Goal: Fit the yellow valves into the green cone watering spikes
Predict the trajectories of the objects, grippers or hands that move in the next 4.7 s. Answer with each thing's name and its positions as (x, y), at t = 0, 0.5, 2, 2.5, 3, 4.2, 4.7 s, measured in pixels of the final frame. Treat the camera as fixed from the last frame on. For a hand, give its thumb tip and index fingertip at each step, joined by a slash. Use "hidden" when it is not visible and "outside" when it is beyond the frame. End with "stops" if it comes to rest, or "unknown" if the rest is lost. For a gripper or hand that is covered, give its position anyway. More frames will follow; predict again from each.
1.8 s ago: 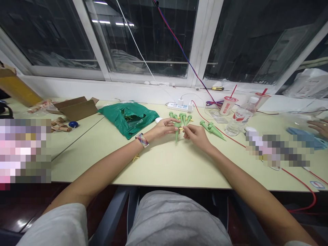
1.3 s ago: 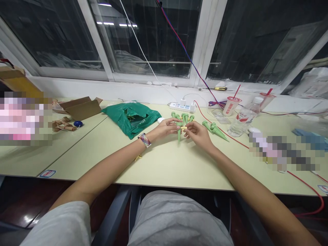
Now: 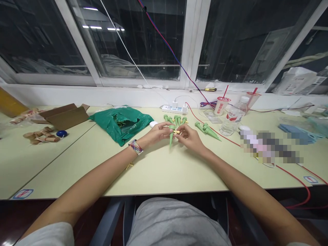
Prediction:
green cone watering spike: (171, 136) (172, 136) (178, 131) (181, 137) (179, 132) (177, 134) (175, 118)
left hand: (174, 131)/(175, 126) (176, 132)/(176, 129) (175, 135)/(178, 130) (180, 136)/(177, 130) (179, 135)/(178, 130) (177, 132)/(175, 127) (165, 117)/(163, 117)
right hand: (175, 134)/(178, 133) (178, 132)/(180, 138) (178, 127)/(183, 137) (179, 134)/(181, 139) (178, 128)/(181, 138) (176, 132)/(177, 128) (176, 117)/(177, 114)

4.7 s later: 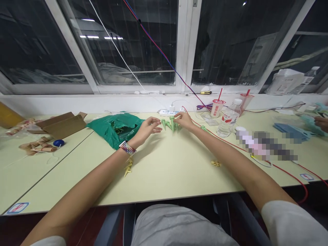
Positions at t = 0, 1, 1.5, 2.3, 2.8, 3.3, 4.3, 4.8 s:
green cone watering spike: hidden (204, 131) (194, 135) (154, 142) (141, 135) (140, 134) (157, 143) (159, 144)
yellow valve body: hidden hidden hidden hidden hidden (142, 167) (163, 140) (162, 141)
left hand: (162, 122)/(160, 122) (150, 131)/(149, 131) (148, 131)/(149, 131) (154, 140)/(157, 136) (141, 124)/(141, 123) (142, 125)/(147, 123) (157, 139)/(159, 133) (159, 142)/(159, 137)
right hand: (174, 121)/(174, 118) (209, 137)/(207, 133) (198, 136)/(196, 131) (153, 148)/(158, 145) (136, 177)/(126, 176) (146, 172)/(148, 175) (164, 142)/(164, 137) (164, 142)/(163, 136)

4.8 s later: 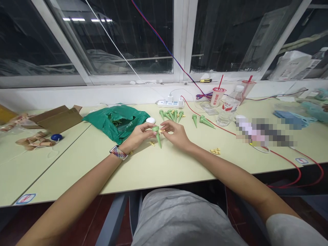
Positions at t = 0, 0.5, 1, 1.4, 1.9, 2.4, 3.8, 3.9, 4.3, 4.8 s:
right hand: (163, 132)/(161, 127) (161, 131)/(163, 129) (160, 133)/(162, 133) (161, 134)/(162, 134) stops

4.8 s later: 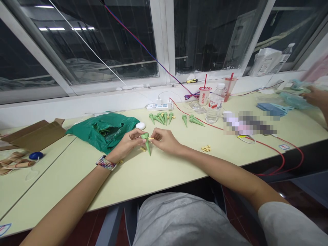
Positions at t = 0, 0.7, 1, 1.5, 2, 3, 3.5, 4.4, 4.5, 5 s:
small yellow valve screw: hidden hidden hidden hidden (207, 145) (158, 137) (157, 140) (156, 137) (156, 138) (158, 140)
right hand: (151, 140)/(153, 141) (152, 141)/(153, 141) (151, 141)/(153, 140) (208, 138)/(203, 138) (212, 145)/(209, 146) (162, 139)/(160, 139) (160, 141)/(158, 142) (159, 141)/(158, 137) (158, 141)/(159, 139) (159, 136)/(162, 144)

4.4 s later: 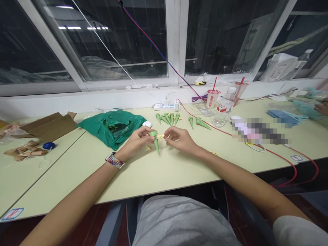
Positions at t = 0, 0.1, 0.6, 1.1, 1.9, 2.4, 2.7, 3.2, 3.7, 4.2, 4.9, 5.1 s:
left hand: (156, 137)/(154, 133) (157, 138)/(155, 134) (159, 141)/(157, 136) (158, 140)/(156, 136) (159, 140)/(157, 135) (160, 140)/(159, 133) (164, 142)/(160, 134) (163, 142)/(161, 135) (163, 143)/(160, 135) (163, 143)/(162, 136) (158, 144)/(160, 138) (162, 141)/(159, 134)
right hand: (166, 141)/(165, 136) (165, 140)/(166, 139) (166, 135)/(169, 143) (165, 139)/(167, 145) (164, 141)/(165, 141) (165, 140)/(164, 140) (164, 139)/(166, 143) (164, 143)/(165, 142) (164, 137)/(167, 146) (164, 143)/(166, 146) (163, 139)/(171, 142) (164, 136)/(169, 144)

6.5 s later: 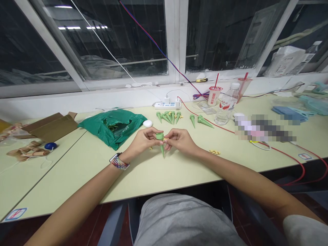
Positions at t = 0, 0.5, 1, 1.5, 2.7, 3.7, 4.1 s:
green cone watering spike: (161, 142) (161, 138) (159, 142) (178, 114) (177, 117) stops
green cone watering spike: (193, 120) (193, 120) (193, 120) (193, 120) (193, 120) (163, 132) (148, 130)
left hand: (165, 143)/(163, 134) (163, 138)/(161, 130) (164, 140)/(164, 128) (154, 133)/(156, 129) (156, 134)/(156, 132) (158, 133)/(159, 126) (145, 127)/(150, 120)
right hand: (162, 141)/(166, 140) (162, 136)/(165, 134) (161, 139)/(161, 134) (178, 110)/(180, 111) (205, 125)/(204, 125) (173, 139)/(173, 138) (160, 147)/(162, 143)

